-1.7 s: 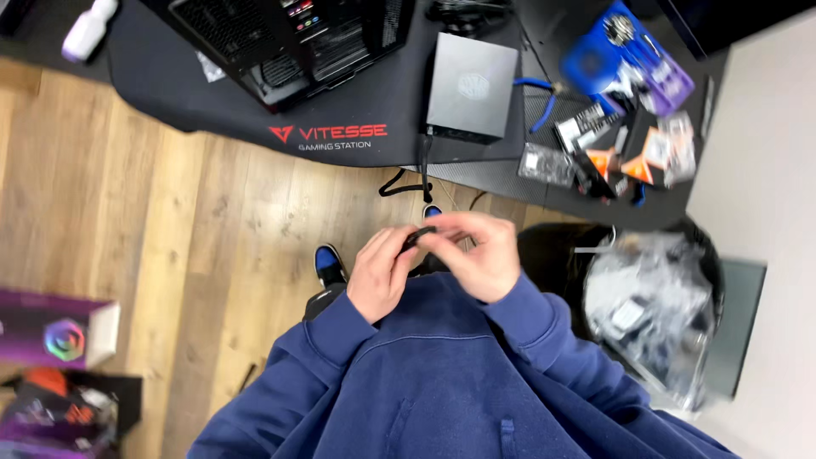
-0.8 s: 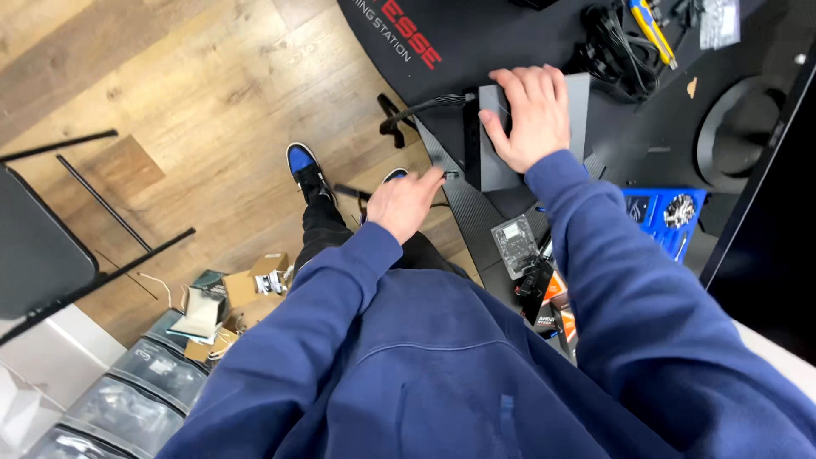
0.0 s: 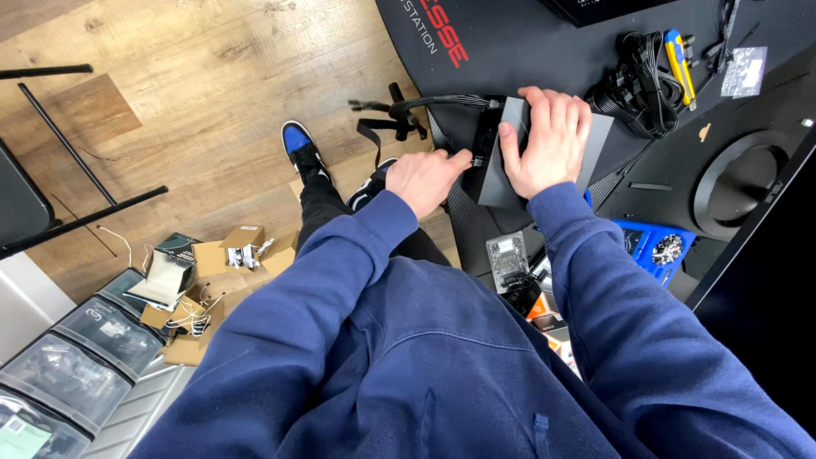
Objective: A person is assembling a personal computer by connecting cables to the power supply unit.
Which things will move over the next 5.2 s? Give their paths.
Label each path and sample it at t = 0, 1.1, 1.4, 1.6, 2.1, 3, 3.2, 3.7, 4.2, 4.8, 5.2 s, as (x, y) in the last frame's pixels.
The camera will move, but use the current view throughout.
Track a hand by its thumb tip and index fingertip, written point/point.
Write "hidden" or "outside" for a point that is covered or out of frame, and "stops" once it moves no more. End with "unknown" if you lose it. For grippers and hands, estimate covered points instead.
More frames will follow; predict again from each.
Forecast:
gray power supply unit: (538, 153) (550, 171) stops
flat black power cable: (372, 134) (428, 200) stops
flat black power cable: (648, 73) (652, 74) (739, 52) (733, 205) outside outside outside outside outside (343, 419) outside
thin black twist tie: hidden hidden hidden hidden (449, 436) (357, 429) hidden hidden hidden hidden hidden
left hand: (457, 166)/(466, 157) (307, 216)/(311, 207) (280, 219)/(289, 213) (377, 276)/(393, 268) outside (345, 423)/(326, 423) (338, 450)/(336, 409) (332, 420)/(336, 368) (312, 414)/(319, 363) (314, 379)/(311, 329) (314, 395)/(317, 342)
right hand: (501, 124)/(521, 93) (645, 89)/(663, 62) (692, 96)/(709, 81) (692, 231)/(698, 187) (466, 447)/(451, 346) (376, 401)/(375, 341) (400, 363)/(368, 349) (411, 409)/(436, 296) (450, 390)/(425, 295) (306, 340)/(309, 321) (377, 338)/(358, 291)

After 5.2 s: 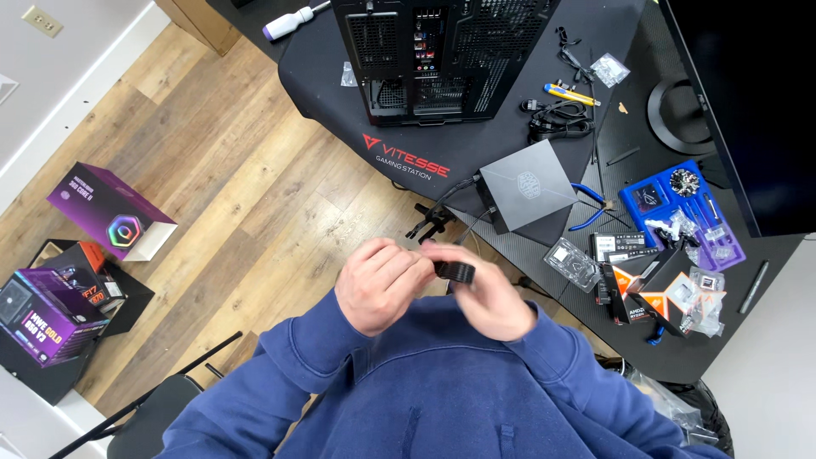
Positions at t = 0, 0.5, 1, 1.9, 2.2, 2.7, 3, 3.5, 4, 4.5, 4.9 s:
flat black power cable: (453, 272) (447, 284) (438, 302) (442, 284) (475, 251) (437, 271) (458, 262) (460, 260) (456, 255) (465, 254) (467, 251)
thin black twist tie: hidden hidden (433, 285) hidden hidden hidden (441, 259) (443, 257) (443, 254) (450, 247) (464, 251)
left hand: (432, 270)/(426, 266) (441, 280)/(436, 279) (426, 277)/(425, 268) (429, 270)/(425, 263) (431, 271)/(425, 267) (424, 267)/(420, 262) (430, 265)/(427, 262) (435, 253)/(436, 261) (437, 258)/(440, 249) (445, 248)/(448, 249) (462, 251)/(460, 250)
right hand: (460, 275)/(432, 244) (474, 288)/(457, 276) (467, 328)/(420, 312) (436, 336)/(427, 318) (539, 297)/(452, 281) (426, 293)/(419, 276) (459, 258)/(451, 280) (466, 250)/(470, 279) (459, 246)/(460, 275) (468, 241)/(463, 272) (475, 236)/(473, 283)

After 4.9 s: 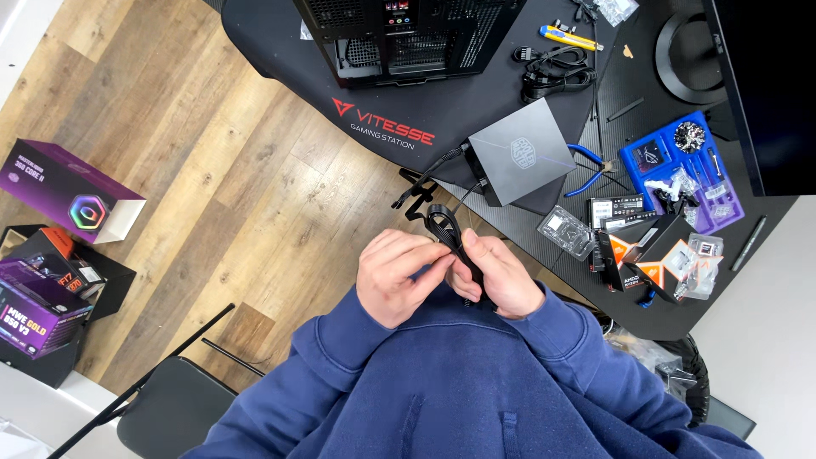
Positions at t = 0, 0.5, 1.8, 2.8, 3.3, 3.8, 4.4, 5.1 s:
flat black power cable: (456, 250) (456, 247) (475, 254) (507, 243) (458, 236) (480, 250) (480, 229) (475, 240)
left hand: (450, 254)/(448, 253) (450, 254)/(451, 254) (477, 295)/(472, 249) (486, 271)/(499, 274) (453, 264)/(465, 256) (478, 272)/(483, 241) (447, 265)/(442, 241) (402, 241)/(422, 233)
right hand: (464, 229)/(464, 281) (465, 221)/(467, 274) (480, 253)/(463, 271) outside (498, 360)/(498, 358) (476, 249)/(467, 226) (489, 225)/(468, 217) (473, 268)/(448, 255)

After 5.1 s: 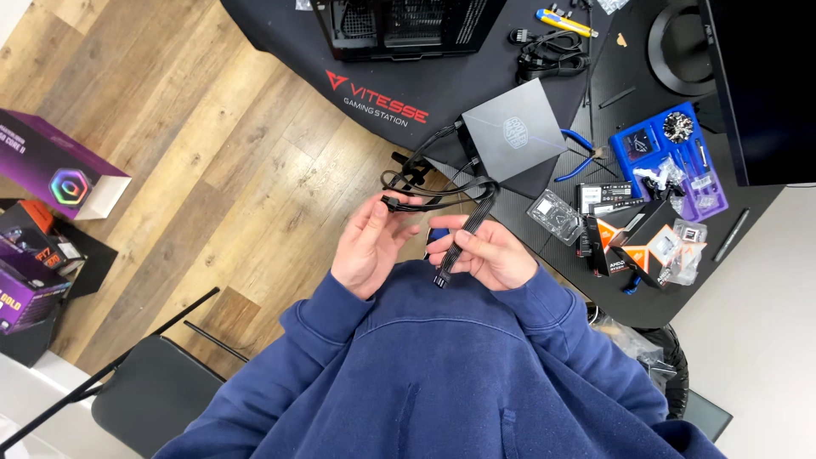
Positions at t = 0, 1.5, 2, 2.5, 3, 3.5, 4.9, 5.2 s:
flat black power cable: (459, 207) (347, 247) (429, 246) (445, 190) (478, 180) (477, 179) (443, 203) (443, 203)
thick black 24-pin cable bundle: (551, 61) (551, 61) (551, 61) (551, 61) (551, 61) (551, 61) (541, 70) (569, 70)
left hand: (384, 203)/(405, 198) (180, 266)/(190, 269) (439, 248)/(435, 226) (477, 180)/(479, 176) (478, 176)/(481, 176) (480, 175)/(483, 178) (364, 282)/(366, 281) (407, 225)/(412, 221)
right hand: (455, 235)/(432, 224) (468, 235)/(459, 226) (430, 244)/(426, 234) (542, 128)/(552, 106) (517, 142)/(546, 104) (514, 141)/(543, 104) (558, 81)/(559, 64) (579, 86)/(586, 82)

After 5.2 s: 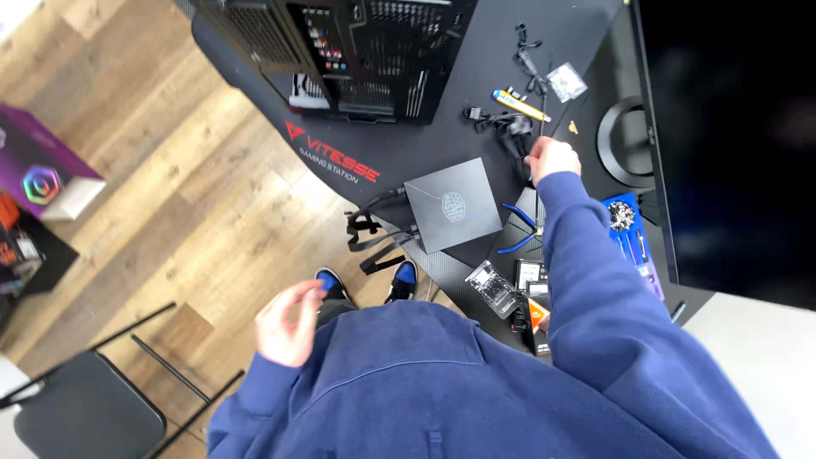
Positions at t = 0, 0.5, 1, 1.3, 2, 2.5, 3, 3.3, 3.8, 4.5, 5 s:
thick black 24-pin cable bundle: (516, 147) (381, 273) (304, 327) (284, 343) (266, 372) (250, 378) (247, 364) (233, 358) (242, 336) (221, 357) (220, 374)
thin black twist tie: hidden (412, 303) (354, 343) (335, 356) (313, 381) (303, 373) (288, 383) (303, 372) (272, 365) (305, 339) (307, 351)
left hand: (312, 292)/(319, 287) (407, 309)/(417, 274) (327, 357)/(349, 327) (313, 366)/(325, 339) (294, 388)/(295, 361) (284, 390)/(282, 359) (274, 391)/(281, 365) (270, 382)/(283, 358) (272, 364)/(262, 353) (263, 361)/(258, 335) (247, 359)/(261, 332)
right hand: (526, 162)/(533, 159) (416, 301)/(418, 297) (365, 352)/(368, 355) (347, 364)/(346, 374) (315, 386)/(321, 393) (312, 372)/(308, 372) (305, 390)/(300, 379) (298, 377)/(293, 380) (282, 371)/(279, 361) (306, 344)/(304, 329) (307, 354)/(299, 356)

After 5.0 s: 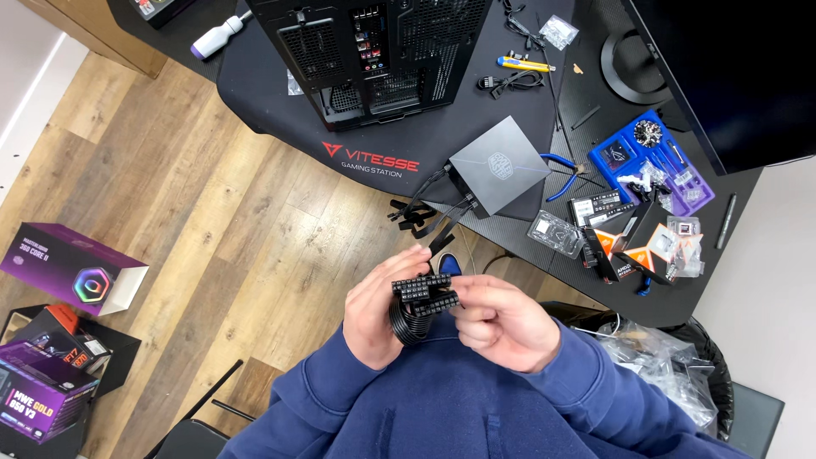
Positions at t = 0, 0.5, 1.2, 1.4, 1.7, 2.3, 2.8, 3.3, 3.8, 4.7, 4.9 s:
thick black 24-pin cable bundle: (418, 303) (419, 291) (423, 291) (421, 286) (430, 286) (436, 294) (427, 325) (401, 272) (424, 265) (422, 292) (422, 287)
thin black twist tie: (454, 293) (456, 288) (460, 287) (458, 284) (462, 290) (471, 291) (500, 271) outside hidden hidden hidden
left hand: (430, 291)/(427, 273) (447, 301)/(431, 277) (451, 293)/(437, 272) (451, 288)/(433, 271) (457, 298)/(442, 287) (461, 310)/(446, 293) (444, 319)/(440, 291) (429, 287)/(421, 271) (459, 285)/(452, 283) (446, 328)/(442, 317) (434, 317)/(441, 316)
right hand: (454, 297)/(449, 299) (456, 289)/(456, 286) (463, 289)/(457, 292) (462, 288)/(454, 298) (468, 293)/(463, 287) (475, 294)/(471, 287) (517, 256)/(507, 258) outside (508, 368)/(508, 361) (450, 295)/(435, 262) (444, 305)/(431, 258)

